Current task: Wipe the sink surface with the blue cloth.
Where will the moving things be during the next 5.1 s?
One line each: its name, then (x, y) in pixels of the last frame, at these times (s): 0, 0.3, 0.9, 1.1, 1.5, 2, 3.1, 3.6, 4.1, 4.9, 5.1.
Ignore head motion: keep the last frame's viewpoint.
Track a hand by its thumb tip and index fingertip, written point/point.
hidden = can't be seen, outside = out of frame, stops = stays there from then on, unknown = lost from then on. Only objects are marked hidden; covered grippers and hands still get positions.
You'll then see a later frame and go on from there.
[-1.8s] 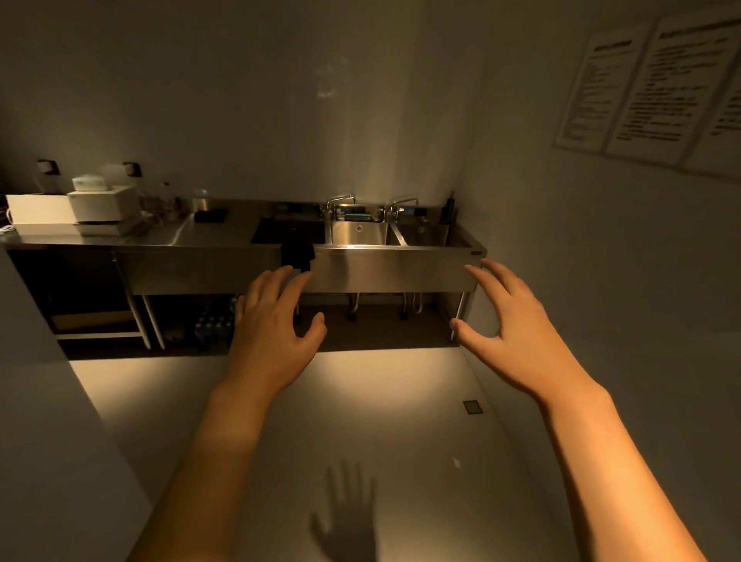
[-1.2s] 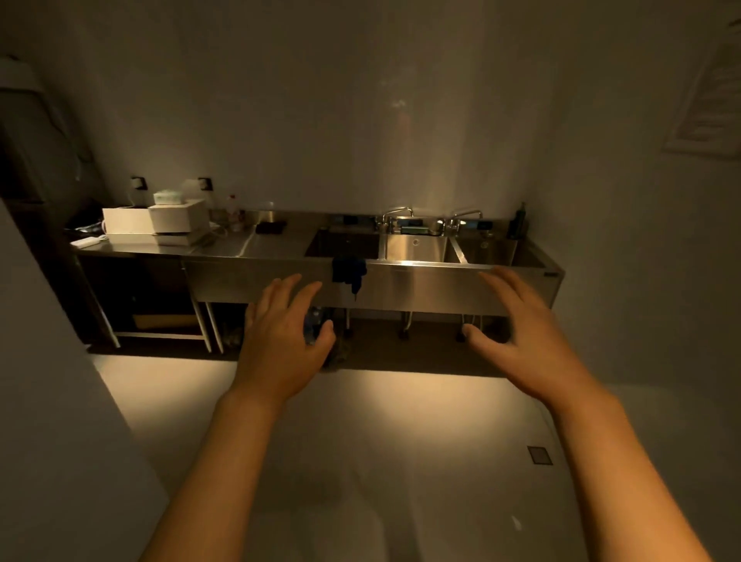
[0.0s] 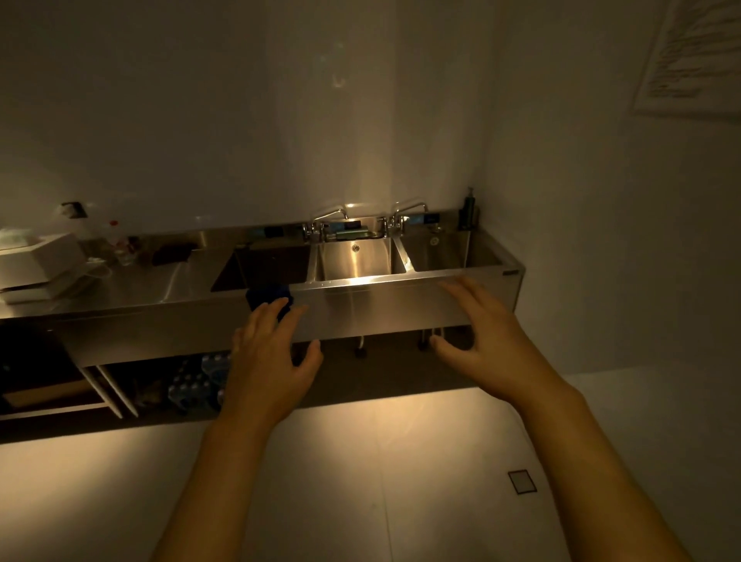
blue cloth: (269, 294) (269, 294) (269, 294) (269, 294) (269, 294) (269, 294) (269, 294) (264, 294) (265, 296) (236, 291) (239, 293)
left hand: (315, 341)/(303, 304) (283, 300)/(276, 274) (204, 257)/(198, 239) (195, 247)/(191, 234) (216, 234)/(209, 226) (221, 217)/(211, 207) (213, 251)/(213, 250) (228, 291)/(227, 285) (228, 294)/(228, 287) (214, 282)/(214, 276) (212, 286)/(212, 279)
right hand: (433, 336)/(443, 275) (363, 286)/(372, 242) (266, 242)/(271, 206) (260, 235)/(265, 203) (268, 222)/(271, 199) (266, 202)/(263, 186) (248, 248)/(252, 238) (255, 291)/(259, 282) (263, 287)/(262, 285) (234, 289)/(232, 279) (225, 297)/(232, 287)

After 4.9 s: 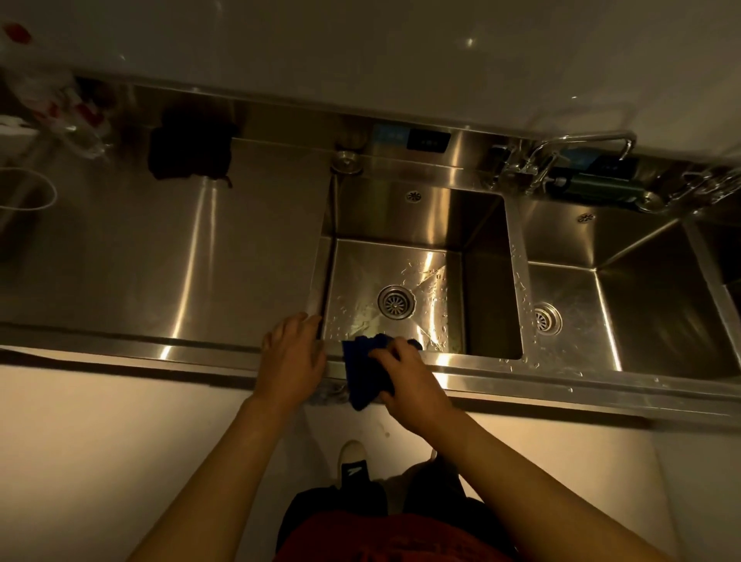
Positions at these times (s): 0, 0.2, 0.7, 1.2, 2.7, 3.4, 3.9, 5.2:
blue cloth: (369, 367) (370, 364) (381, 360) (486, 373) (507, 243) (520, 329) (487, 362) (323, 252)
left hand: (321, 348)/(317, 317) (317, 363)/(314, 329) (317, 379)/(316, 344) (403, 369)/(403, 340) (518, 372)/(527, 345) (471, 392)/(482, 368) (397, 387)/(404, 357) (288, 272)/(278, 247)
right hand: (376, 395)/(369, 354) (357, 418)/(358, 355) (365, 378)/(365, 345) (482, 389)/(479, 358) (516, 245)/(511, 225) (516, 355)/(510, 331) (443, 363)/(445, 336) (332, 241)/(334, 227)

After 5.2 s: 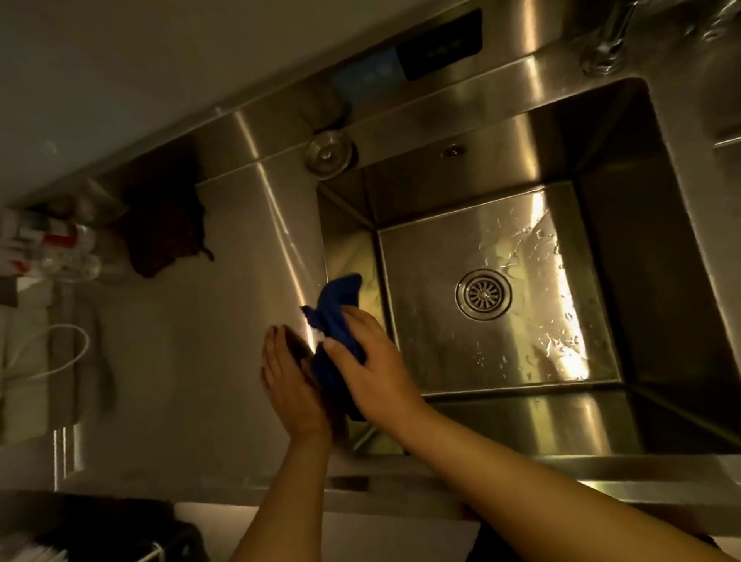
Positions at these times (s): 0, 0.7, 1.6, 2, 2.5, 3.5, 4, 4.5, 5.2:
blue cloth: (335, 330) (319, 244) (348, 275) (369, 305) (367, 383) (368, 409) (390, 422) (569, 408) (428, 423)
left hand: (310, 354)/(285, 328) (299, 360)/(279, 329) (323, 302)/(307, 271) (334, 303)/(309, 273) (328, 301)/(307, 270) stops
right hand: (328, 338)/(325, 310) (316, 234)/(329, 209) (346, 254)/(354, 244) (369, 284)/(374, 278) (374, 356)/(369, 359) (378, 394)/(377, 394) (388, 423)/(399, 418) (551, 401)/(567, 400) (423, 419)/(428, 418)

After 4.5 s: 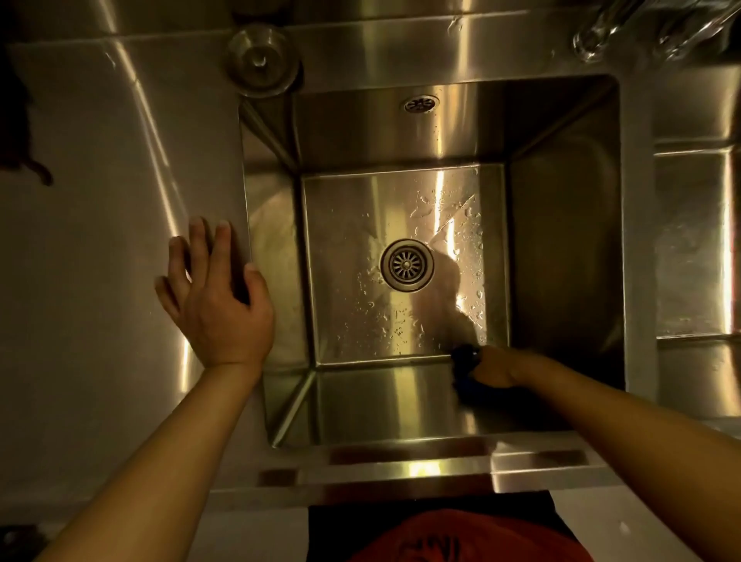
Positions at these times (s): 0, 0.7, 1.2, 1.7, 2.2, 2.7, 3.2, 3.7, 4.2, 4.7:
blue cloth: (477, 380) (349, 398) (489, 377) (549, 345) (534, 256) (544, 296) (545, 311) (377, 192) (318, 151) (465, 148)
left hand: (248, 268)/(221, 226) (249, 268)/(220, 226) (250, 271)/(221, 231) (401, 361)/(399, 310) (450, 391)/(442, 358) (453, 390)/(443, 367) (440, 366)/(436, 329) (302, 289)/(258, 226) (300, 285)/(240, 228) (296, 288)/(238, 227)
right hand: (464, 375)/(474, 372) (346, 395)/(348, 392) (489, 385)/(487, 365) (534, 372)/(520, 356) (532, 276)/(529, 254) (538, 325)/(517, 292) (531, 335)/(516, 322) (394, 214)/(359, 218) (332, 180)/(314, 176) (482, 169)/(467, 162)

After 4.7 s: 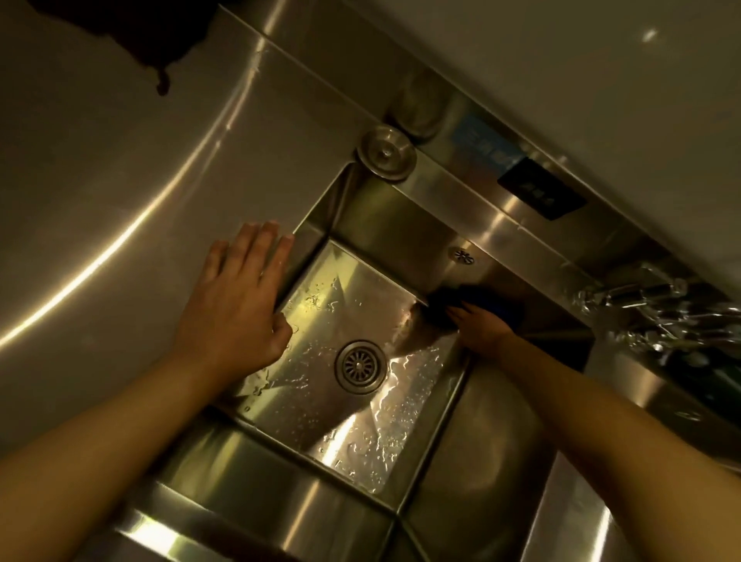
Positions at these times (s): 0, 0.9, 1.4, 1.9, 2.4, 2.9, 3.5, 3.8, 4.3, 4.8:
blue cloth: (465, 308) (362, 262) (300, 318) (296, 361) (421, 338) (328, 409) (326, 408) (421, 397) (378, 309) (306, 410)
right hand: (469, 332)/(460, 319) (348, 277)/(338, 252) (288, 348)/(291, 317) (293, 381)/(279, 355) (409, 356)/(421, 333) (318, 443)/(302, 409) (324, 445)/(313, 408) (409, 424)/(420, 390) (355, 327)/(366, 296) (312, 445)/(293, 415)

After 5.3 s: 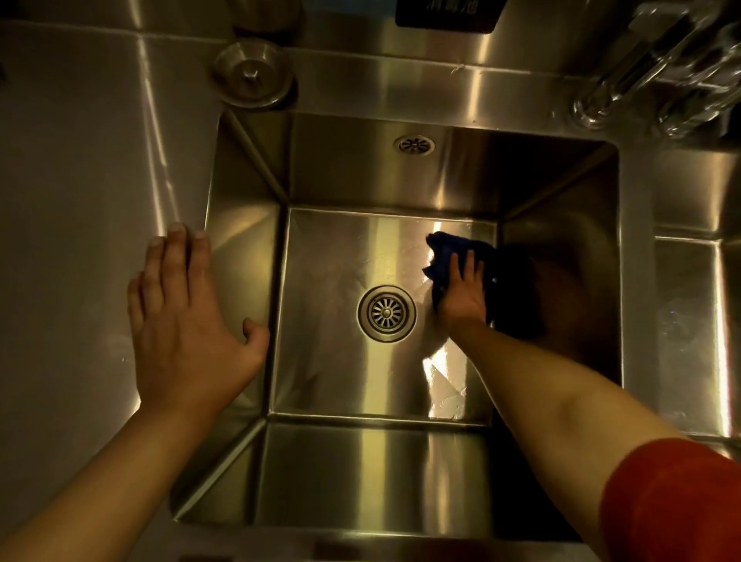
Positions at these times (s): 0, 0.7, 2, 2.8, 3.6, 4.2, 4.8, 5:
blue cloth: (460, 269) (328, 384) (459, 324) (347, 360) (443, 251) (350, 390) (528, 343) (671, 379)
left hand: (251, 319)/(193, 234) (252, 319)/(193, 234) (253, 321)/(192, 236) (252, 318)/(190, 232) (252, 319)/(192, 234) (254, 322)/(193, 235) (254, 337)/(198, 250) (251, 338)/(205, 254)
right hand: (446, 288)/(459, 253) (342, 413)/(311, 398) (461, 395)/(448, 319) (361, 410)/(332, 367) (427, 271)/(431, 241) (356, 406)/(349, 391) (547, 351)/(551, 301) (698, 395)/(724, 336)

